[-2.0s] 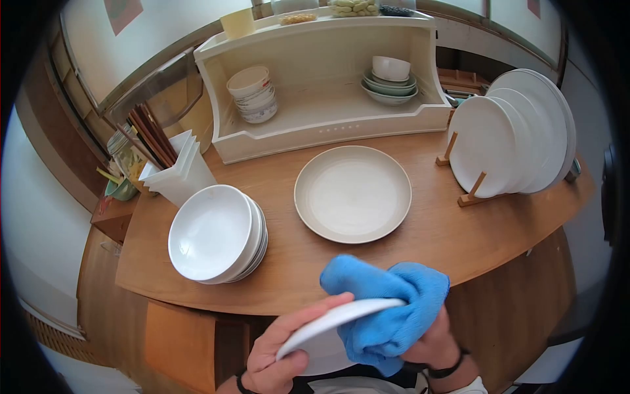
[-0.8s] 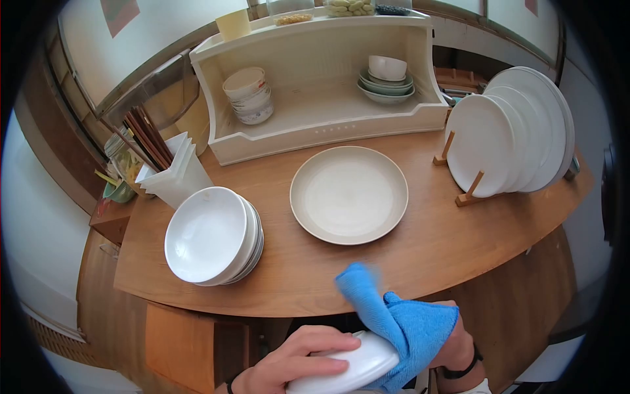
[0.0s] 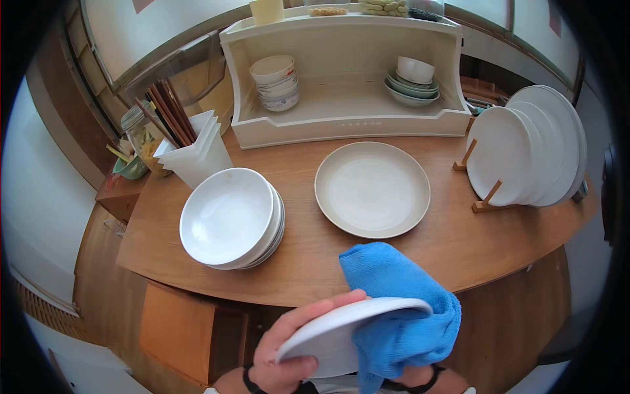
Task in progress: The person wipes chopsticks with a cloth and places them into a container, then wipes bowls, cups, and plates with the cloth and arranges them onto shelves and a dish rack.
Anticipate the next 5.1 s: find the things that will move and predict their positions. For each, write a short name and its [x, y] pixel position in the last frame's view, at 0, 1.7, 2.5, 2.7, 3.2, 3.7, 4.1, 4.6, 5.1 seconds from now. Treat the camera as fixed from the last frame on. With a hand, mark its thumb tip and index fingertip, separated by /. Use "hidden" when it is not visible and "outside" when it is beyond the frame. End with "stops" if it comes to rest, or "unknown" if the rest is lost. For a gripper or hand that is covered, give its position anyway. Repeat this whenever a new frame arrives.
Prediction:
blue cloth: [408, 310] [374, 357] [409, 330] [451, 298] [348, 339] [434, 299] [427, 295] [430, 329] [408, 337]
small white plate: [346, 333] [359, 315] [341, 333] [354, 337] [345, 341] [369, 354] [373, 346] [229, 291] [203, 202]
left hand: [326, 372]/[336, 304] [336, 361]/[333, 296] [320, 375]/[312, 320] [322, 373]/[324, 321] outside/[272, 364] outside/[327, 355] outside/[315, 366] [163, 290]/[150, 251] [161, 199]/[170, 184]
right hand: [384, 343]/[389, 306] [336, 353]/[340, 322] [382, 321]/[397, 296] [455, 330]/[431, 297] [276, 319]/[272, 286] [366, 324]/[353, 305] [382, 327]/[392, 303] [401, 327]/[411, 298] [392, 348]/[392, 348]

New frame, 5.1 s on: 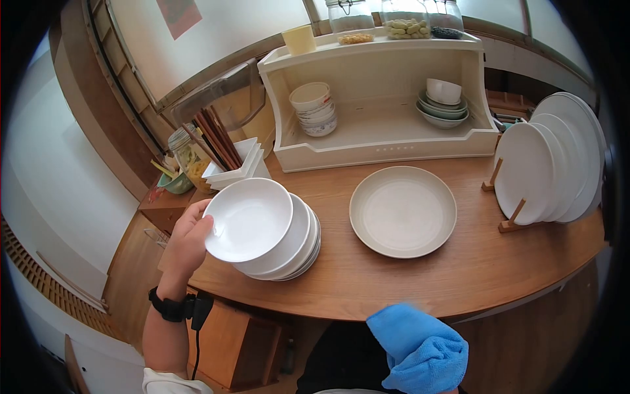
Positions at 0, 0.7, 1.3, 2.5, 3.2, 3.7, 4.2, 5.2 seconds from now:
blue cloth: [421, 350] [418, 353] [419, 354] [477, 353] [391, 273] [396, 265] [409, 255] [398, 205]
small white plate: [247, 220] [263, 228] stops
large beige plate: [403, 212] [403, 212] [403, 212] [431, 232] [402, 229] [398, 241] [396, 245] [428, 276]
left hand: [208, 215]/[217, 203] [224, 222]/[230, 210] [225, 279]/[221, 257] [383, 241]/[394, 236] [350, 246]/[359, 226] [338, 245]/[355, 227] [340, 246]/[353, 228] [366, 268]/[376, 239]
right hand: [405, 359]/[404, 359] [399, 365]/[404, 365] [405, 362]/[404, 361] [439, 378]/[442, 369] [398, 304]/[392, 267] [411, 282]/[389, 241] [427, 274]/[404, 240] [408, 220]/[397, 197]

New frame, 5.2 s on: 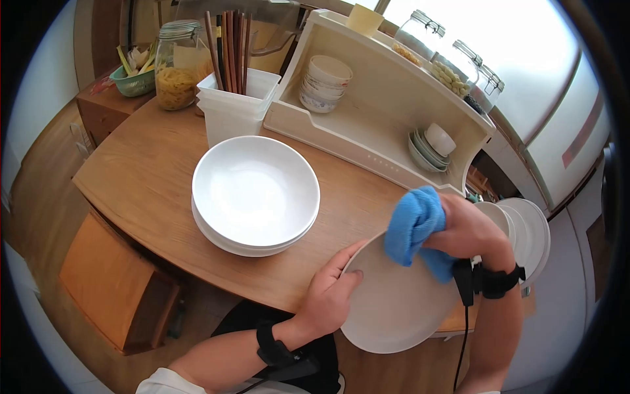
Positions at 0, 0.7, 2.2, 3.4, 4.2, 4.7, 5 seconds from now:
blue cloth: [415, 227] [414, 330] [370, 307] [376, 315] [363, 289] [378, 277] [355, 319]
large beige plate: [399, 293] [410, 298] [384, 296] [328, 292] [359, 304] [323, 296] [340, 286]
left hand: [359, 272]/[370, 245] [361, 313]/[367, 288] [356, 374]/[332, 307] [273, 350]/[305, 305] [340, 339]/[329, 276] [282, 342]/[299, 297] [306, 353]/[323, 305]
right hand: [420, 243]/[416, 218] [418, 326]/[414, 316] [382, 315]/[372, 293] [370, 319]/[366, 296] [373, 323]/[383, 286] [396, 314]/[405, 279] [373, 352]/[374, 318]

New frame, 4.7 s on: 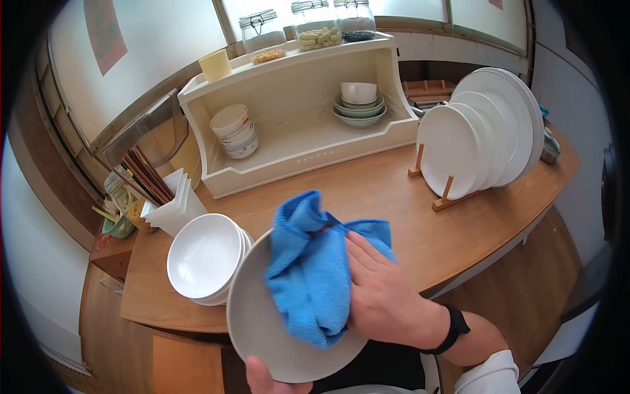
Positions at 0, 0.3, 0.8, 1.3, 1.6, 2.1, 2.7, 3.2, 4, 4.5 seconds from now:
blue cloth: [317, 271] [291, 320] [430, 217] [408, 212] [397, 199] [397, 182] stops
small white plate: [205, 255] [205, 255] [205, 255] [205, 255] [205, 255] [205, 255] [205, 258] [206, 256] [281, 224] [320, 232]
large beige plate: [298, 305] [301, 291] [326, 284] [332, 242] [329, 248] [333, 263] stops
stack of white plates: [216, 265] [216, 265] [216, 265] [216, 265] [216, 265] [216, 265] [219, 271] [220, 270] [290, 247] [326, 252]
left hand: [243, 353]/[269, 315] [251, 357]/[283, 315] [252, 303]/[283, 274] [291, 252]/[287, 236] [283, 267]/[281, 247] [171, 326]/[166, 302] [165, 268]/[184, 254] [172, 261]/[188, 248] [225, 220]/[252, 210] [273, 230]/[293, 226]
right hand: [338, 300]/[322, 266] [318, 344]/[294, 316] [427, 239]/[433, 202] [427, 220]/[421, 212] [416, 202]/[410, 193] [280, 215]/[282, 190] [206, 237]/[231, 233] [205, 233]/[224, 234] [295, 199]/[307, 209] [333, 206]/[343, 218]

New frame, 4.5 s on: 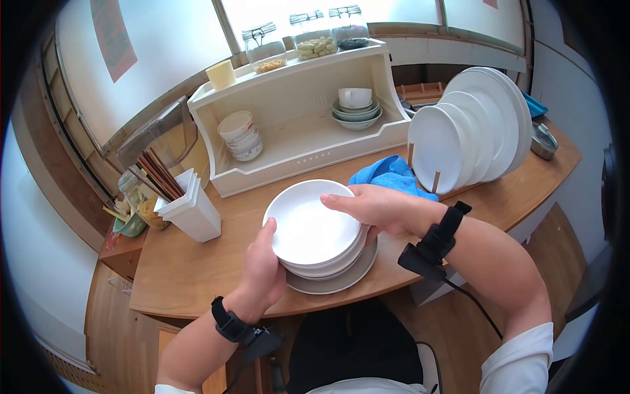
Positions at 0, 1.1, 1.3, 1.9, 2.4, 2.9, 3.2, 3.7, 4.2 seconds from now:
small white plate: [313, 222] [314, 227] [316, 227] [317, 224] [294, 194] [286, 107] [290, 106] [296, 119] [294, 116]
large beige plate: [330, 258] [330, 258] [330, 258] [328, 253] [312, 230] [298, 138] [301, 132] [306, 142] [301, 138]
stack of white plates: [320, 241] [320, 242] [321, 243] [322, 241] [302, 216] [292, 126] [296, 122] [302, 133] [298, 130]
left hand: [272, 219]/[291, 218] [263, 214]/[274, 202] [262, 216]/[273, 205] [260, 226]/[285, 233] [236, 191]/[266, 208] [250, 107]/[265, 119] [261, 102]/[272, 113] [269, 116]/[279, 123] [263, 114]/[269, 130]
right hand: [323, 197]/[336, 210] [318, 189]/[334, 190] [319, 182]/[330, 187] [355, 194]/[350, 215] [334, 158]/[333, 187] [308, 82]/[315, 111] [310, 87]/[317, 112] [313, 101]/[317, 122] [314, 106]/[326, 118]

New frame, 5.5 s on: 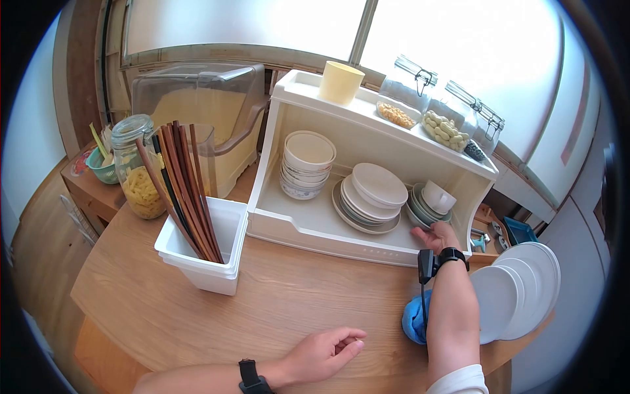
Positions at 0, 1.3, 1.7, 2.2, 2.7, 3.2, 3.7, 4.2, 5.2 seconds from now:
blue cloth: [416, 318] [416, 318] [416, 318] [416, 318] [416, 318] [429, 317] [454, 321] [398, 365] outside
white cup with handle: [438, 198] [463, 229] [396, 299] [372, 295] [370, 292] [372, 290] [428, 321] outside outside
stack of green bowls: [427, 211] [441, 251] [374, 319] [355, 314] [364, 311] stops
left hand: [360, 347]/[362, 334] [345, 319]/[350, 317] [325, 304]/[337, 294] [324, 299]/[327, 289] [318, 292]/[304, 269] [369, 282]/[350, 288] [415, 325]/[430, 293] outside outside
right hand: [430, 225]/[426, 222] [460, 279]/[451, 269] [395, 339]/[385, 331] [376, 334]/[369, 324] [398, 357]/[397, 335] [425, 344]/[452, 311] [475, 345]/[479, 314] outside/[421, 378] outside

